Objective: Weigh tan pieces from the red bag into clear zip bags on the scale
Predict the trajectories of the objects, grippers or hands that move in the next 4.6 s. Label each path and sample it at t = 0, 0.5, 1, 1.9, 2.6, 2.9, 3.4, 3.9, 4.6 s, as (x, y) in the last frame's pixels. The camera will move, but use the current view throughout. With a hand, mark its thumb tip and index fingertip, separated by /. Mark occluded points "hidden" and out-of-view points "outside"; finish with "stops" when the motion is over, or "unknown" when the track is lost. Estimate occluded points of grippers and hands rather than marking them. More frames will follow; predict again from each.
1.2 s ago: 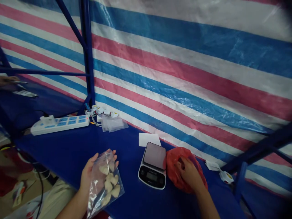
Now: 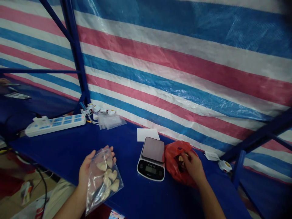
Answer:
clear zip bag of tan pieces: (104, 179) (104, 179) (105, 179) (126, 171) (113, 172) (109, 176) (107, 181) (106, 183) (106, 184)
handful of tan pieces: (182, 159) (199, 179) (155, 146) (150, 153) (158, 144) (169, 127) (162, 138) (181, 142) (136, 145)
left hand: (99, 152)/(108, 144) (98, 152)/(107, 145) (109, 166)/(119, 139) (128, 164)/(124, 137) (105, 148)/(115, 138) (103, 151)/(109, 146) (103, 154)/(109, 147) (102, 154)/(107, 149) (101, 153)/(106, 150)
right hand: (182, 153)/(181, 155) (193, 168)/(188, 170) (149, 142)/(147, 141) (144, 149)/(141, 152) (153, 138)/(151, 135) (163, 124)/(165, 119) (158, 133)/(159, 136) (178, 136)/(180, 140) (134, 142)/(137, 140)

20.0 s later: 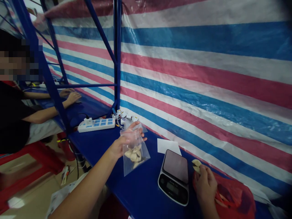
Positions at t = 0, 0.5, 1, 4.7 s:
clear zip bag of tan pieces: (135, 153) (133, 154) (135, 157) (131, 160)
left hand: (129, 143)/(139, 124) (141, 140)/(147, 131) (138, 144)/(149, 132) (120, 144)/(118, 141)

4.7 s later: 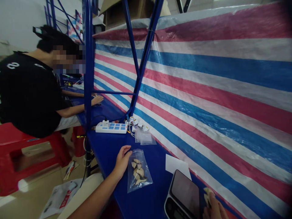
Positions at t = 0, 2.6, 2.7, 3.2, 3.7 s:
clear zip bag of tan pieces: (138, 170) (138, 170) (138, 170) (149, 171) (187, 189)
handful of tan pieces: hidden (173, 205) (164, 207) (184, 200) (237, 212)
left hand: (132, 151)/(130, 147) (128, 148)/(126, 152) (130, 148)/(128, 149) (154, 159)/(156, 149) (186, 165)/(188, 155)

